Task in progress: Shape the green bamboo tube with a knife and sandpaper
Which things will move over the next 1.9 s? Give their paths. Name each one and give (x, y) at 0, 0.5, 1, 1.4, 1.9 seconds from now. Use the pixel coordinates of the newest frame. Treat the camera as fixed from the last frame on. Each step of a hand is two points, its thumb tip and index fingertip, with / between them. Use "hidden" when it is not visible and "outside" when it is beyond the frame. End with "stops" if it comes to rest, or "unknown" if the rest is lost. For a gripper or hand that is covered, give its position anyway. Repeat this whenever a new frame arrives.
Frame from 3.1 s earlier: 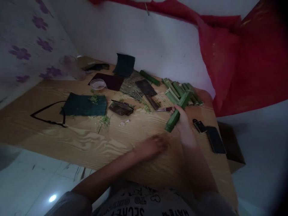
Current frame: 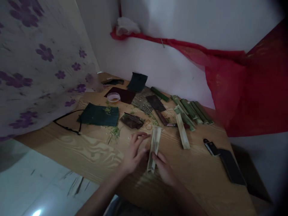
split green bamboo half: (154, 150) (176, 162) (181, 174) (187, 185) (181, 183)
folded dark brown sandpaper: (132, 121) (138, 117) (168, 170) (168, 172) (166, 171)
left hand: (146, 145)/(149, 136) (136, 114)/(135, 115) (165, 165)/(167, 161) (172, 186)/(169, 165) (172, 188)/(173, 175)
right hand: (152, 153)/(148, 154) (170, 162)/(171, 157) unknown

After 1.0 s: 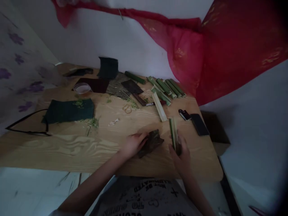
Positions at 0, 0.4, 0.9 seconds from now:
split green bamboo half: (160, 142) (165, 148) (162, 148)
left hand: (146, 139)/(148, 135) (154, 153)/(150, 138) (155, 155)/(155, 145)

